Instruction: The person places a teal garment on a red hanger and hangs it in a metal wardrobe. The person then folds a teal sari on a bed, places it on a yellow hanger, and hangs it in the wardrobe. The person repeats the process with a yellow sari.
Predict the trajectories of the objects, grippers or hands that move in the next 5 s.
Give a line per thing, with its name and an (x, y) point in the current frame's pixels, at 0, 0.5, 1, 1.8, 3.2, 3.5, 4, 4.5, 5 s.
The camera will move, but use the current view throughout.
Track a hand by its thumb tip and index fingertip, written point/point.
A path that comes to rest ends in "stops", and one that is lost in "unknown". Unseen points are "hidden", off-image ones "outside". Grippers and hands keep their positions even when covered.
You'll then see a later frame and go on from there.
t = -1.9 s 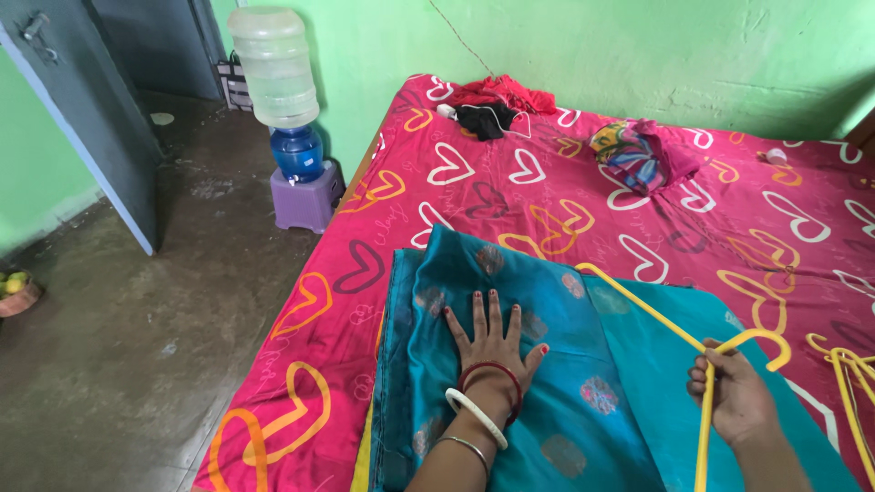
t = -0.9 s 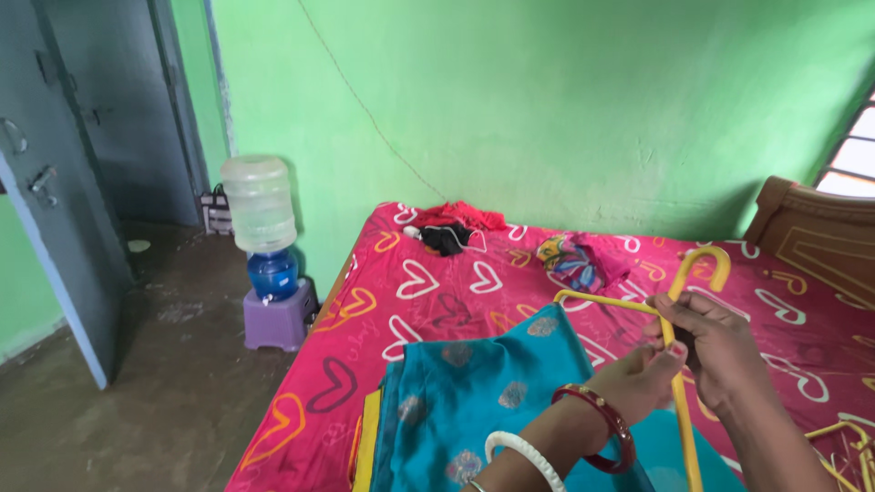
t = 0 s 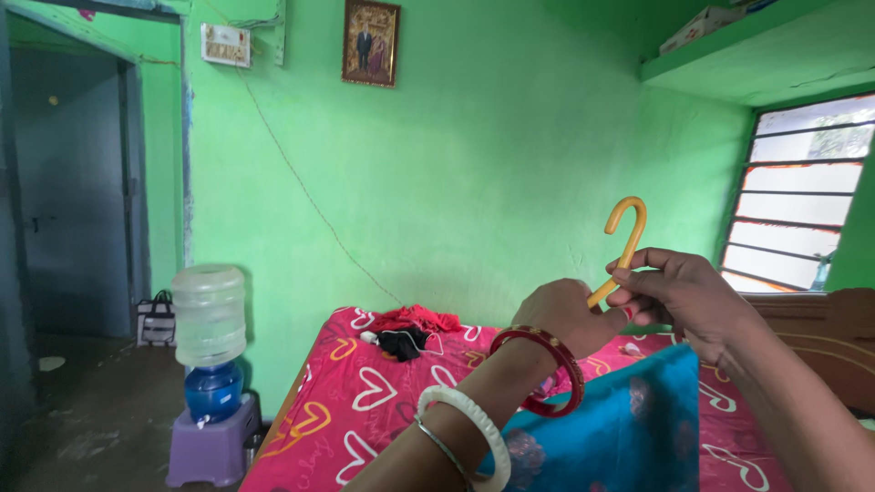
yellow plastic hanger: (591, 303) (651, 252) (672, 250) (863, 224) outside hidden hidden hidden hidden
teal sari with pink motifs: (615, 430) (629, 423) (662, 428) (835, 434) outside hidden hidden hidden hidden
left hand: (624, 317)/(585, 327) (630, 264)/(604, 274) (669, 278)/(652, 257) (829, 238)/(833, 226) outside unknown
right hand: (620, 272)/(617, 276) (649, 252)/(631, 270) (671, 254)/(655, 263) outside/(874, 228) unknown

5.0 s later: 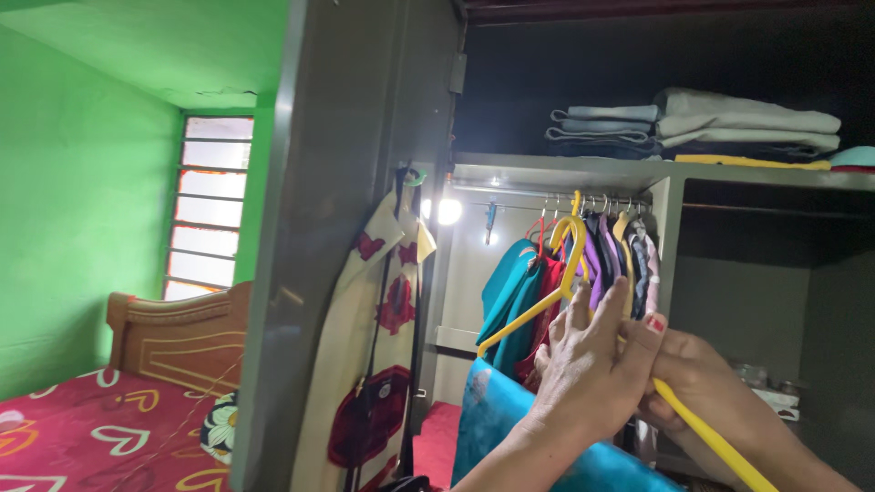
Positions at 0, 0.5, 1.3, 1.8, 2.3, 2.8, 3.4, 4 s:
yellow plastic hanger: (567, 294) (516, 257) (497, 230) (501, 226) (509, 216) (518, 220) (519, 224) (516, 228)
teal sari with pink motifs: (513, 424) (473, 357) (470, 291) (471, 279) (500, 285) (507, 289) (511, 290) (502, 295)
left hand: (659, 327)/(620, 280) (574, 288)/(531, 255) (504, 307)/(488, 255) (497, 291)/(491, 244) (492, 263)/(500, 228) (504, 262)/(511, 232) (509, 271)/(515, 259) (510, 280)/(500, 254)
right hand: (628, 340)/(601, 342) (537, 272)/(522, 276) (496, 237)/(492, 235) (496, 231)/(492, 231) (500, 217)/(501, 221) (510, 220)/(508, 224) (511, 230)/(513, 226) (504, 239)/(512, 227)

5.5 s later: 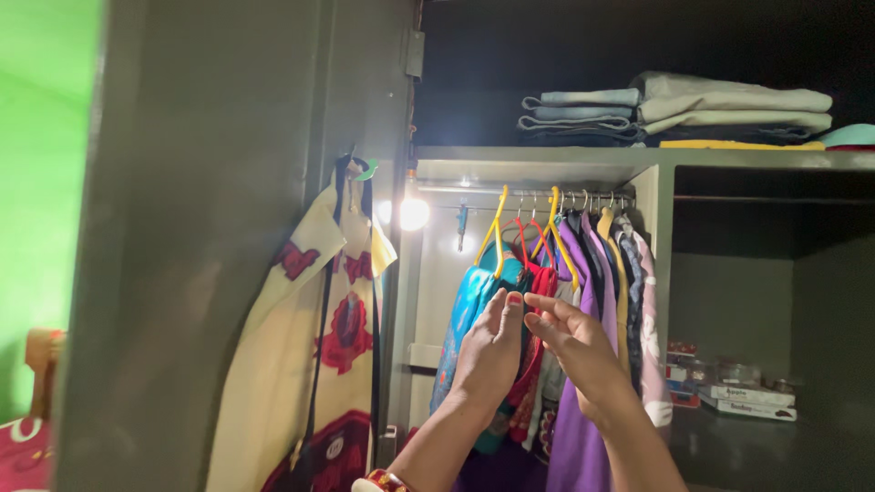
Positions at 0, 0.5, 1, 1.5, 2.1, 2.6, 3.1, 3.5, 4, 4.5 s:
left hand: (514, 301)/(503, 291) (548, 433)/(553, 417) outside unknown
right hand: (530, 320)/(525, 302) (563, 447)/(529, 413) outside outside outside outside outside outside outside outside

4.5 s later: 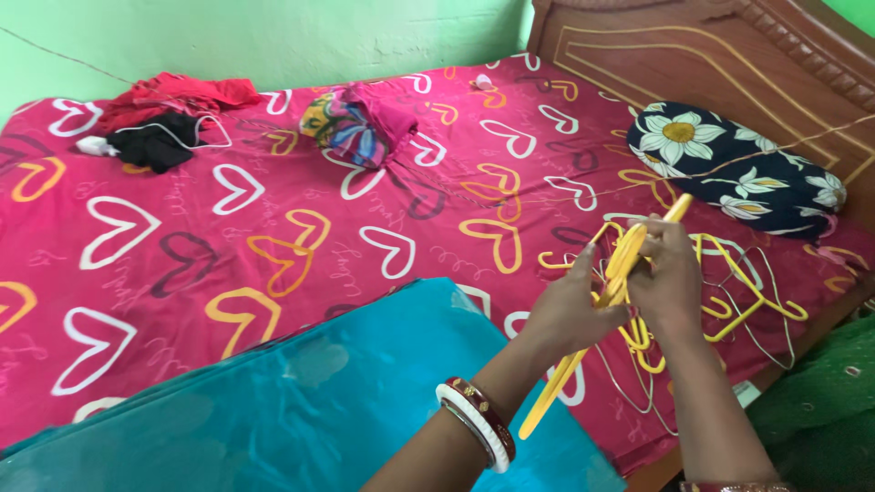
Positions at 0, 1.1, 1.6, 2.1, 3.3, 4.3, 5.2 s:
yellow plastic hanger: (612, 287) (423, 408) (390, 459) (392, 458) (450, 370) (497, 381) (487, 352)
teal sari with maroon border: (321, 410) (321, 410) (314, 478) (320, 484) (315, 472) (312, 470) (290, 482)
left hand: (627, 315)/(583, 243) (386, 357)/(420, 376) (363, 400)/(381, 414) (382, 436)/(370, 404) (372, 477)/(351, 417) (340, 489)/(319, 424) (346, 479)/(287, 433)
right hand: (629, 262)/(625, 241) (517, 367)/(544, 342) (521, 364)/(529, 345) (433, 428)/(434, 364) (452, 418)/(457, 374) (497, 403)/(500, 373) (314, 434)/(311, 356)

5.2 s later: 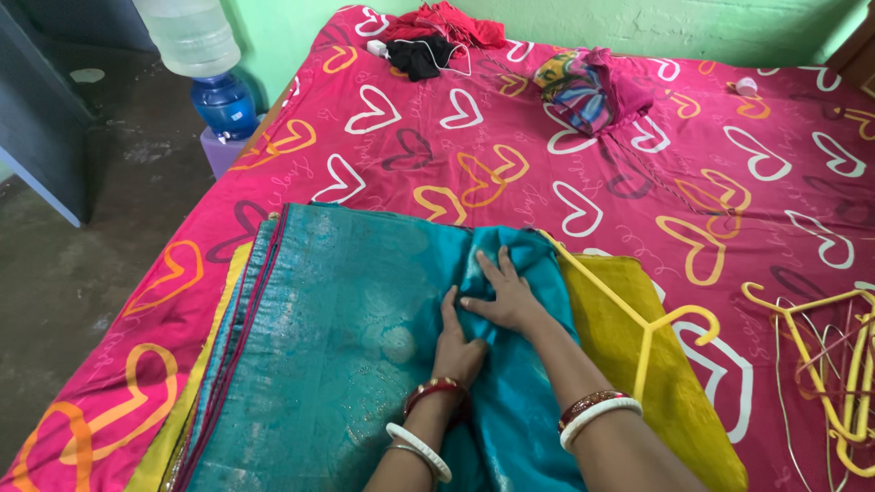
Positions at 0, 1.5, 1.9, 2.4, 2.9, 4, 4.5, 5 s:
yellow plastic hanger: (647, 335) (647, 335) (647, 335) (647, 335) (544, 304) (524, 321) (542, 315) (595, 339)
teal sari with maroon border: (403, 348) (388, 325) (374, 325) (370, 328) (362, 327) (394, 329) (412, 330) (418, 332)
left hand: (479, 344)/(451, 290) (448, 340)/(401, 245) (373, 343)/(323, 239) (312, 350)/(278, 264) (403, 275)/(364, 228) (409, 329)/(396, 278) stops
right hand: (465, 304)/(483, 249) (436, 222)/(458, 210) (369, 218)/(387, 207) (304, 241)/(354, 213) (393, 253)/(415, 231) (474, 313)/(477, 307) (500, 308)/(502, 299) (558, 334)/(561, 323)

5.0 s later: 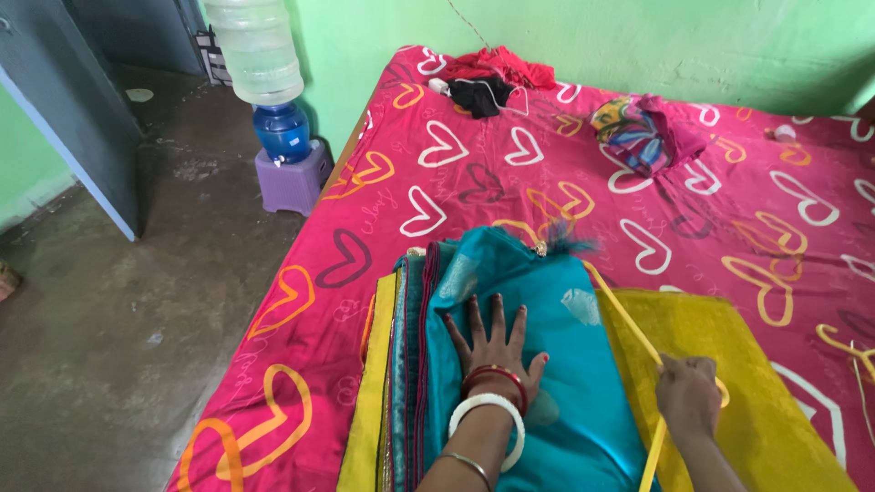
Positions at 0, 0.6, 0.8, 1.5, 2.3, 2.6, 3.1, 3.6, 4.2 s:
yellow plastic hanger: (667, 374) (659, 396) (653, 406) (649, 406) (676, 405) (674, 406) (724, 351) outside hidden
teal sari with maroon border: (526, 362) (522, 368) (517, 378) (506, 389) (512, 385) (513, 388) (534, 393) (630, 377) outside
left hand: (541, 355)/(519, 303) (583, 421)/(573, 353) outside/(623, 443) outside outside/(582, 464) (579, 415)/(554, 359) (593, 433)/(559, 360) (835, 209)/(788, 178) unknown
right hand: (659, 369)/(660, 358) (640, 407)/(671, 378) (635, 424)/(664, 398) (604, 486)/(637, 439) (667, 491)/(676, 460) (669, 449)/(679, 442) (727, 366)/(713, 363) outside unknown

